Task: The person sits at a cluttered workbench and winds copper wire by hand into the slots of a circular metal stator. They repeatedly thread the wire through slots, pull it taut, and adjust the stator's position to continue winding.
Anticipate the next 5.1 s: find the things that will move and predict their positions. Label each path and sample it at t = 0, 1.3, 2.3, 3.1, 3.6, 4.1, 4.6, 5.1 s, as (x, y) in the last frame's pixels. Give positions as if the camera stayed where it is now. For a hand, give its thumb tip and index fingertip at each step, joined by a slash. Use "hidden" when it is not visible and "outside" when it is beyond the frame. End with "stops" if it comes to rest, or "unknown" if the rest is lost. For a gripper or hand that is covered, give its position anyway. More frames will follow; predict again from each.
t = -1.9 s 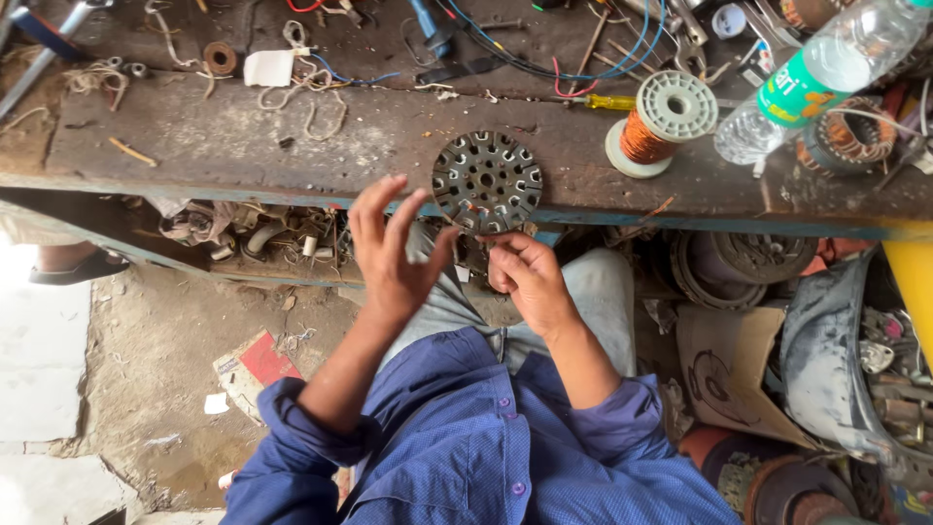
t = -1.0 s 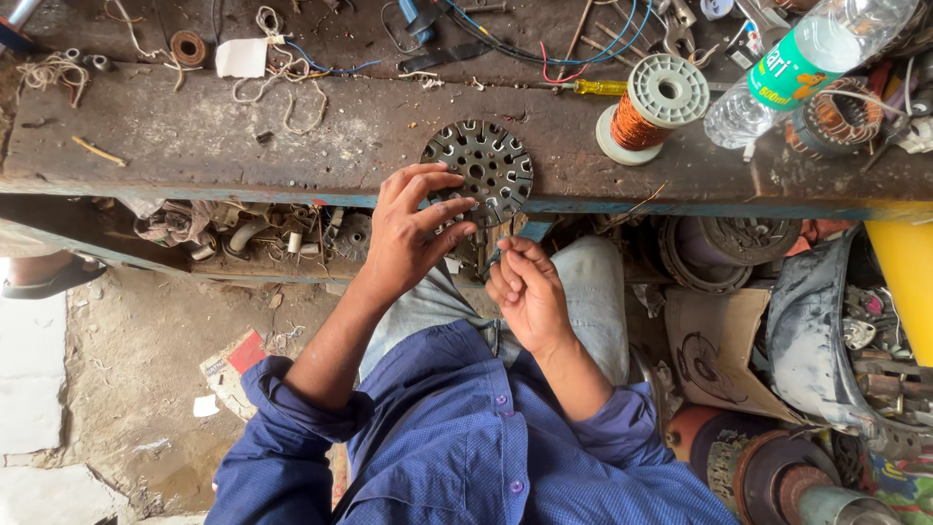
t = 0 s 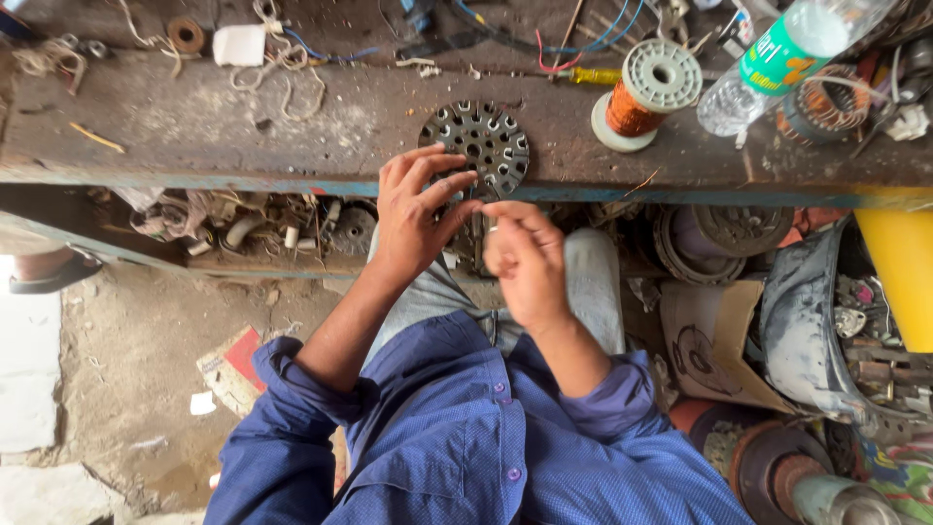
round slotted metal stator: (474, 152) (471, 153) (484, 154) (467, 151) (472, 150) (477, 92) (477, 74) (483, 91)
thin copper wire strand: (481, 203) (485, 212) (488, 219) (491, 206) (510, 216) (501, 126) (503, 91) (524, 118)
left hand: (478, 209)/(472, 176) (469, 238)/(473, 215) (479, 202)/(475, 190) (451, 190)/(443, 180) (473, 212)/(466, 177) (462, 96)/(447, 64) (460, 54)/(439, 54) (480, 102)/(464, 68)
right hand: (510, 225)/(494, 218) (509, 221)/(505, 218) (504, 237)/(498, 230) (512, 230)/(506, 221) (512, 246)/(506, 244) (529, 173)/(514, 161) (528, 136)/(503, 111) (551, 88)/(527, 51)

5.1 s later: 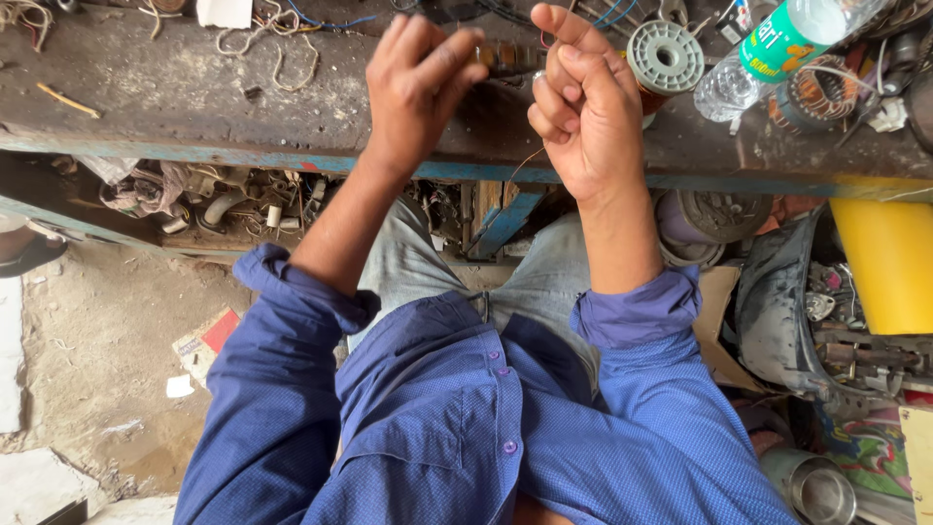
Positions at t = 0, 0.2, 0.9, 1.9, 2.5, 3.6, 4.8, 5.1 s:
round slotted metal stator: (493, 58) (483, 101) (489, 116) (476, 121) (471, 118) (480, 125) stops
thin copper wire strand: (536, 88) (525, 77) (487, 226) (503, 178) (468, 190) (510, 206) (504, 187) (510, 183)
left hand: (489, 69)/(475, 32) (501, 140)/(496, 96) (478, 175)/(490, 140) (458, 185)/(466, 151) (464, 184)/(466, 147) (480, 196)/(475, 151) (471, 145)/(465, 140) (489, 195)/(474, 148)
right hand: (567, 55)/(543, 14) (544, 93)/(519, 63) (499, 256)/(488, 244) (527, 202)/(520, 213) (469, 216)/(451, 210) (532, 225)/(519, 219) (526, 200)/(514, 196) (532, 199)/(519, 193)

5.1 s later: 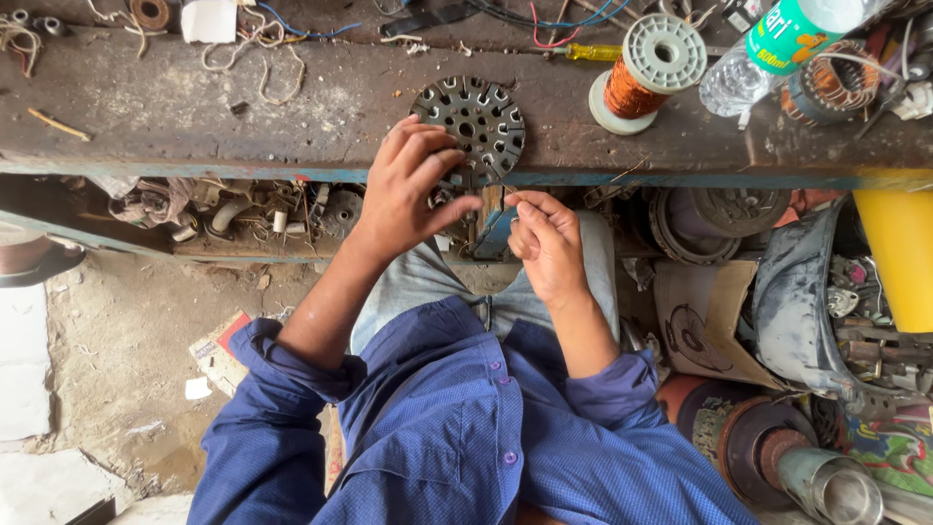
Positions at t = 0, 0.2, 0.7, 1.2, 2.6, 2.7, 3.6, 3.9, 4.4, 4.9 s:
round slotted metal stator: (466, 130) (463, 127) (468, 142) (464, 145) (465, 149) (465, 149) (462, 134) stops
thin copper wire strand: (500, 190) (495, 178) (499, 204) (492, 201) (435, 235) (439, 238) (468, 202) (503, 210) (460, 224) (498, 205)
left hand: (477, 204)/(459, 157) (466, 195)/(457, 155) (463, 206)/(460, 175) (470, 217)/(468, 175) (418, 193)/(416, 191) (415, 195)/(406, 172) (453, 200)/(453, 174) (452, 200)/(451, 174) (449, 198)/(451, 172) (443, 197)/(446, 170)
right hand: (522, 205)/(509, 199) (526, 198)/(510, 195) (518, 218)/(506, 215) (519, 224)/(502, 220) (460, 267)/(442, 266) (464, 262)/(445, 259) (482, 215)/(471, 212) (533, 224)/(518, 227) (482, 247)/(464, 246) (518, 221)/(507, 220)

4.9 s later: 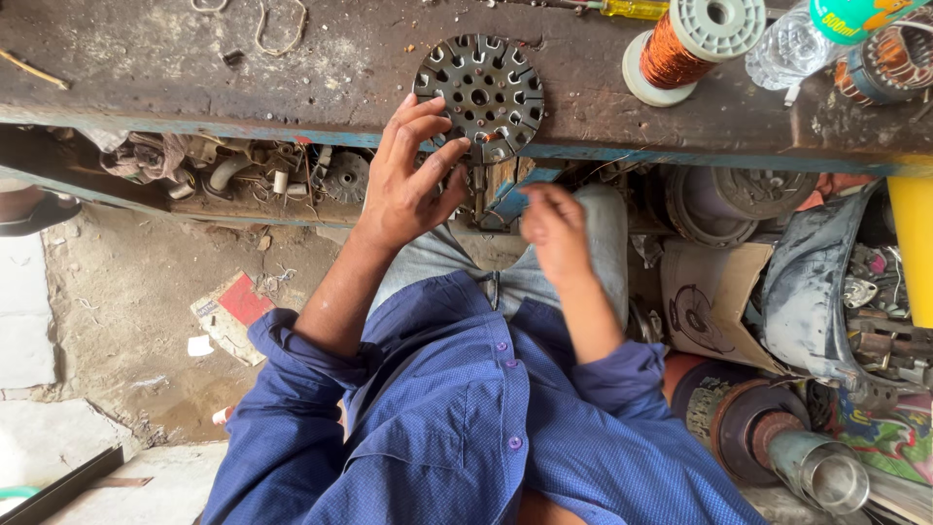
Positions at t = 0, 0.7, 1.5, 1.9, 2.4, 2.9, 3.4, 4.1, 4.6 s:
round slotted metal stator: (478, 98) (478, 100) (481, 98) (483, 98) (469, 95) (492, 108) (483, 112) (472, 83) outside
thin copper wire strand: (515, 178) (489, 180) (518, 179) (545, 166) (539, 166) (541, 169) (541, 171) (516, 171) (488, 123)
left hand: (459, 168)/(465, 138) (466, 170)/(466, 142) (469, 167)/(467, 138) (480, 174)/(470, 137) (459, 160)/(445, 124) (491, 185)/(485, 141) (479, 183)/(471, 143) (471, 127)/(454, 79) outside
right hand: (536, 197)/(523, 195) (529, 244)/(511, 239) (531, 200)/(524, 197) (575, 182)/(560, 190) (573, 180)/(558, 188) (560, 181)/(566, 216) (571, 169)/(573, 207) (528, 207)/(509, 205) (513, 220)/(491, 205)

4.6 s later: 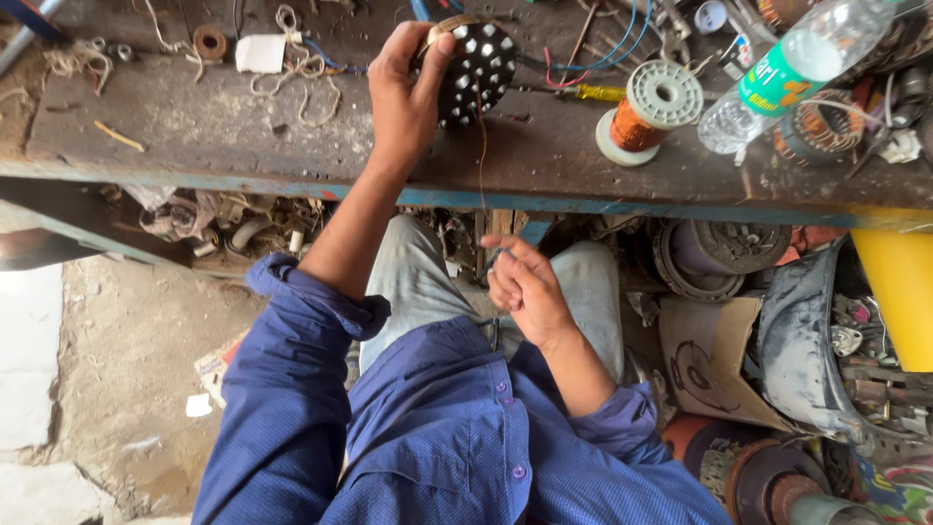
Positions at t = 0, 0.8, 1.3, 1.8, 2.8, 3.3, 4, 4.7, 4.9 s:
round slotted metal stator: (466, 69) (491, 132) (485, 163) (485, 161) (479, 166) (475, 161) stops
thin copper wire strand: (483, 175) (506, 163) (512, 207) (491, 209) (478, 223) (507, 206) (482, 228) (509, 226) (502, 226)
left hand: (448, 35)/(443, 37) (501, 161)/(494, 125) (479, 218)/(502, 185) (489, 212)/(497, 194) (482, 253)/(493, 236) (474, 217)/(468, 181) (476, 238)/(472, 226) (515, 239)/(522, 232) (503, 262)/(513, 244)
right hand: (506, 258)/(487, 246) (525, 175)/(519, 152) (521, 221)/(516, 215) (502, 235)/(491, 232) (495, 228)/(489, 224) (517, 223)/(510, 222) (487, 253)/(477, 255) (520, 249)/(521, 228) (522, 240)/(513, 219)

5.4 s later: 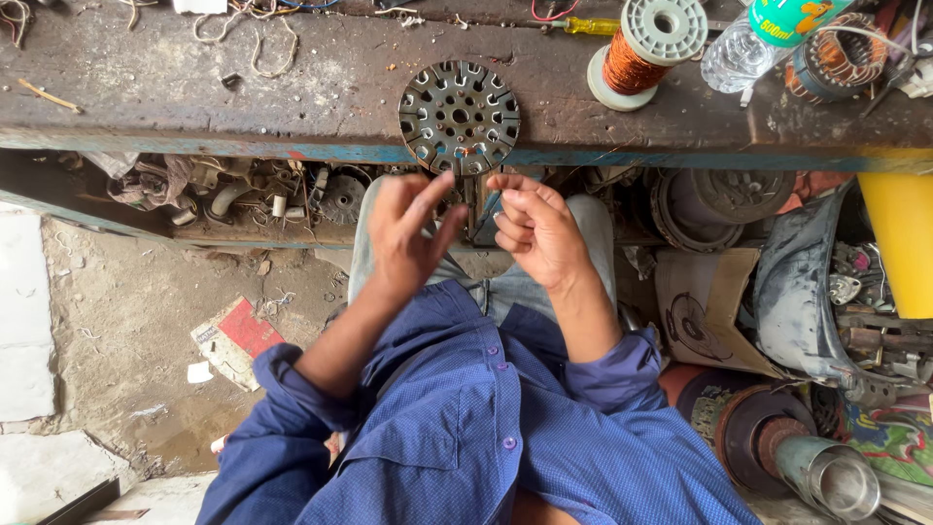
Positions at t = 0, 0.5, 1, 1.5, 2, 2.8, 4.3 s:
thin copper wire strand: (488, 176) (464, 200) (486, 189) (503, 192) (454, 200) (484, 174) (484, 180)
left hand: (461, 208)/(448, 175) (457, 199)/(450, 202) (484, 193)/(488, 198) (510, 209)/(512, 214) (437, 224)/(436, 248) (437, 178)/(443, 188) (368, 86)/(352, 98)
right hand: (511, 194)/(492, 185) (464, 222)/(453, 212) (488, 224)/(482, 218) (506, 231)/(498, 232) (489, 234)/(480, 230) (519, 197)/(508, 191) (469, 218)/(461, 208)

